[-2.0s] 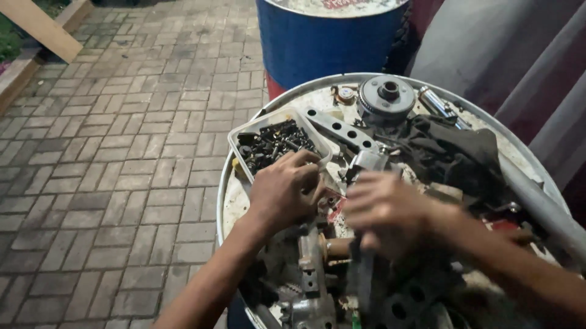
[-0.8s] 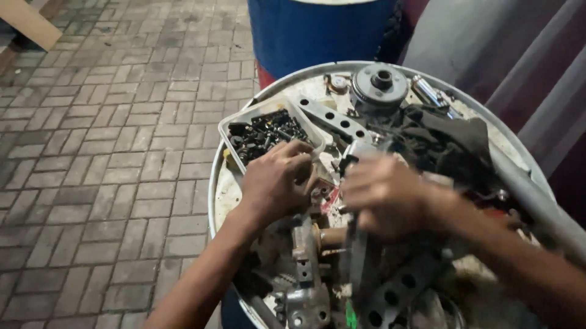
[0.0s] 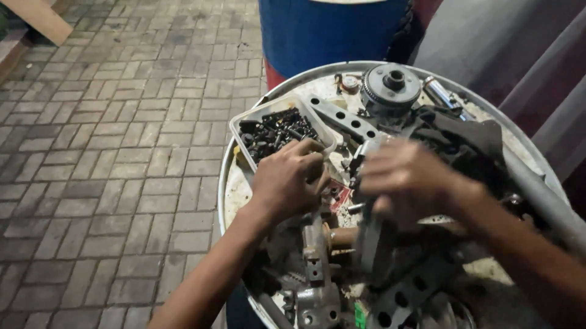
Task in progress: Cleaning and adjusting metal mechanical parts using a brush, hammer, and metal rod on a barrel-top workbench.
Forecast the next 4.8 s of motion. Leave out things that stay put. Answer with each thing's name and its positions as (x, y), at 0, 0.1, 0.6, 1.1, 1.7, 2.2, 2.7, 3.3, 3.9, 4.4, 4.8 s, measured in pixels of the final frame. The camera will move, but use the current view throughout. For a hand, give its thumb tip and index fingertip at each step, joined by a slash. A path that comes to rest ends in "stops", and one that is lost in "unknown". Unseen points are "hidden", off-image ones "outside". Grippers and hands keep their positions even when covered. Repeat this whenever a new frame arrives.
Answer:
grey scrub brush: (375, 228) (371, 259) (384, 254) (398, 204) (386, 232) (361, 260) (357, 220) (358, 249) (355, 243) (361, 216) (356, 220)
left hand: (329, 177)/(313, 180) (330, 177)/(323, 170) (325, 169)/(322, 165) (324, 174)/(308, 175) (325, 179)/(315, 177) (327, 175)/(326, 168) (327, 181)/(325, 169) (320, 174)/(322, 168) (322, 171)/(317, 169) (327, 167)/(324, 161) (332, 177)/(327, 161)
right hand: (368, 210)/(369, 203) (364, 233)/(348, 233) (368, 227)/(381, 223) (400, 171)/(417, 185) (389, 201)/(391, 198) (336, 229)/(341, 225) (343, 194)/(349, 197) (334, 211)/(344, 213) (333, 210)/(333, 209) (351, 184)/(354, 189) (341, 191)/(343, 195)

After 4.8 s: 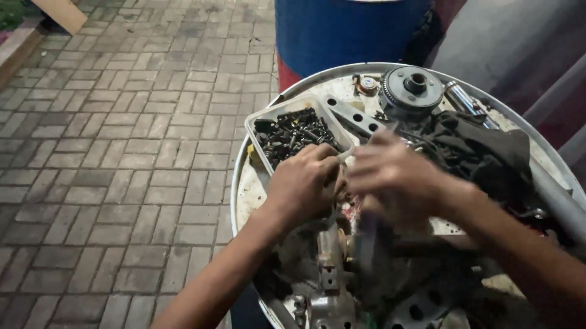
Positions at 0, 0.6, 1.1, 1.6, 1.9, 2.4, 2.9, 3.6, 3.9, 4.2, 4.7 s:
grey scrub brush: (373, 227) (370, 272) (371, 266) (379, 279) (374, 251) (374, 253) (370, 274) (371, 222) (383, 269) (367, 237) (371, 243)
left hand: (348, 180)/(342, 163) (342, 180)/(353, 150) (344, 181)/(351, 155) (339, 183)/(334, 178) (344, 179)/(334, 179) (349, 180)/(336, 179) (340, 181)/(332, 178) (341, 181)/(336, 176) (345, 177)/(351, 153) (348, 180)/(351, 159) (343, 179)/(331, 181)
right hand: (357, 195)/(359, 200) (357, 238)/(352, 236) (358, 243)/(354, 241) (353, 249)/(356, 243) (360, 216)/(371, 215) (362, 223)/(375, 216) (343, 245)/(344, 233) (354, 199)/(360, 193) (375, 236)/(375, 237) (361, 204)/(358, 209) (370, 212)/(370, 211)

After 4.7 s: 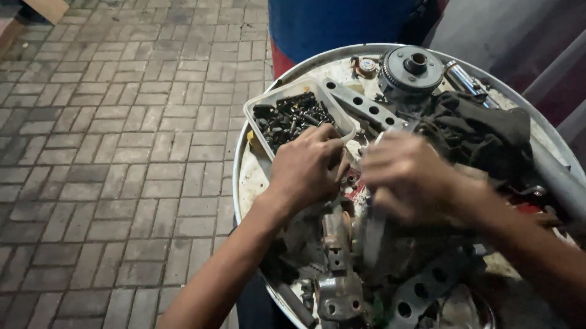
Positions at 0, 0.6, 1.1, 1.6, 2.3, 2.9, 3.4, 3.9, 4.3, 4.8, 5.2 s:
grey scrub brush: (375, 227) (382, 241) (378, 236) (379, 237) (384, 240) (385, 245) (385, 245) (386, 246) (387, 245) (386, 243) (381, 233)
perforated metal bracket with rod end: (435, 278) (435, 278) (435, 278) (435, 278) (435, 278) (435, 278) (435, 278) (403, 277) (399, 277) (403, 283) (403, 283)
right hand: (373, 197)/(373, 195) (371, 210)/(374, 209) (371, 207)/(380, 207) (374, 206)/(381, 208) (376, 208)/(384, 208) (382, 212)/(390, 208) (381, 211)/(386, 210) (381, 212)/(390, 208) (382, 212)/(385, 207) (383, 204)/(391, 209) (365, 207)/(372, 203)

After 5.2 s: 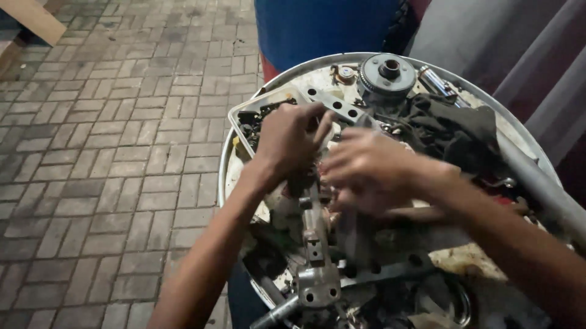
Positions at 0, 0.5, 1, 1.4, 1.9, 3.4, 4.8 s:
grey scrub brush: (353, 221) (360, 214) (361, 237) (356, 236) (356, 212) (365, 236) (411, 203)
metal fork clamp with rusty stem: (315, 228) (317, 228) (314, 229) (316, 233) (318, 232) (318, 233) (323, 243)
left hand: (335, 116)/(325, 125) (333, 137)/(325, 136) (335, 144)/(329, 133) (322, 133)/(319, 120) (327, 135)/(321, 123) (319, 129)/(322, 121) (353, 188)/(335, 193)
right hand: (338, 196)/(344, 193) (350, 181)/(354, 181) (333, 214)/(339, 212) (332, 209)/(337, 209) (338, 183)/(342, 183) (337, 221)/(337, 211) (416, 160)/(428, 176)

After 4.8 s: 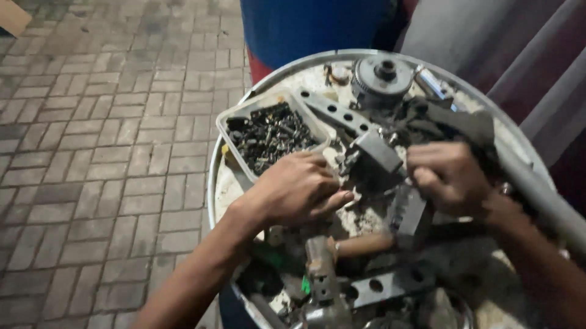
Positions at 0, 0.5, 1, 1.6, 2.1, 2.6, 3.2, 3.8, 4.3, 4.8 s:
grey scrub brush: (410, 215) (400, 204) (400, 218) (394, 213) (391, 210) (383, 222) (372, 224) (369, 218) (365, 207) (365, 216)
left hand: (351, 200)/(330, 203) (349, 188)/(330, 192) (347, 182)/(344, 171) (351, 177)/(334, 184) (348, 179)/(330, 183) (348, 180)/(333, 185) (342, 184)/(330, 183) (337, 172)/(341, 159) (342, 173)/(336, 164) (341, 169)/(329, 171)
right hand: (416, 170)/(427, 186) (410, 155)/(417, 175) (399, 181)/(407, 186) (396, 173)/(402, 184) (414, 192)/(405, 186) (393, 179)/(411, 191) (358, 194)/(356, 189) (352, 185)/(362, 182) (355, 176)/(369, 173) (354, 208)/(375, 181)

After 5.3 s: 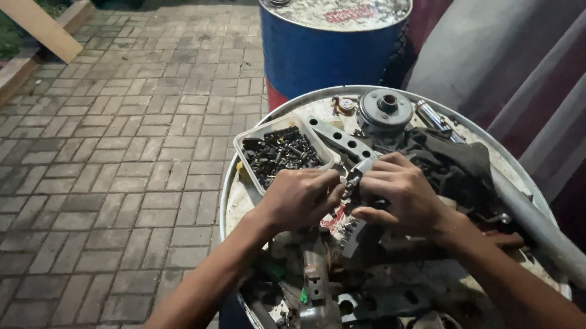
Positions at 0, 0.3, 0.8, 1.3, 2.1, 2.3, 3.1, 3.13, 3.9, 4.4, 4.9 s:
grey scrub brush: (363, 234) (359, 234) (359, 229) (363, 230) (355, 273) (357, 236) (362, 252) (366, 263) (371, 252) (367, 256) (357, 298)
left hand: (344, 193)/(331, 192) (342, 192)/(332, 190) (343, 193)/(332, 193) (346, 188)/(328, 196) (335, 181)/(330, 172) (333, 172)/(327, 171) (335, 176)/(332, 165) (336, 176)/(331, 166) (337, 180)/(333, 169) (335, 179)/(332, 174) (329, 177)/(330, 173)
right hand: (352, 216)/(368, 206) (352, 210)/(371, 204) (357, 196)/(370, 204) (359, 192)/(371, 202) (336, 252)/(346, 249) (337, 202)/(356, 204) (340, 216)/(356, 225) (336, 232)/(350, 237) (356, 222)/(364, 226) (356, 229)/(368, 231) (334, 286)/(348, 279)

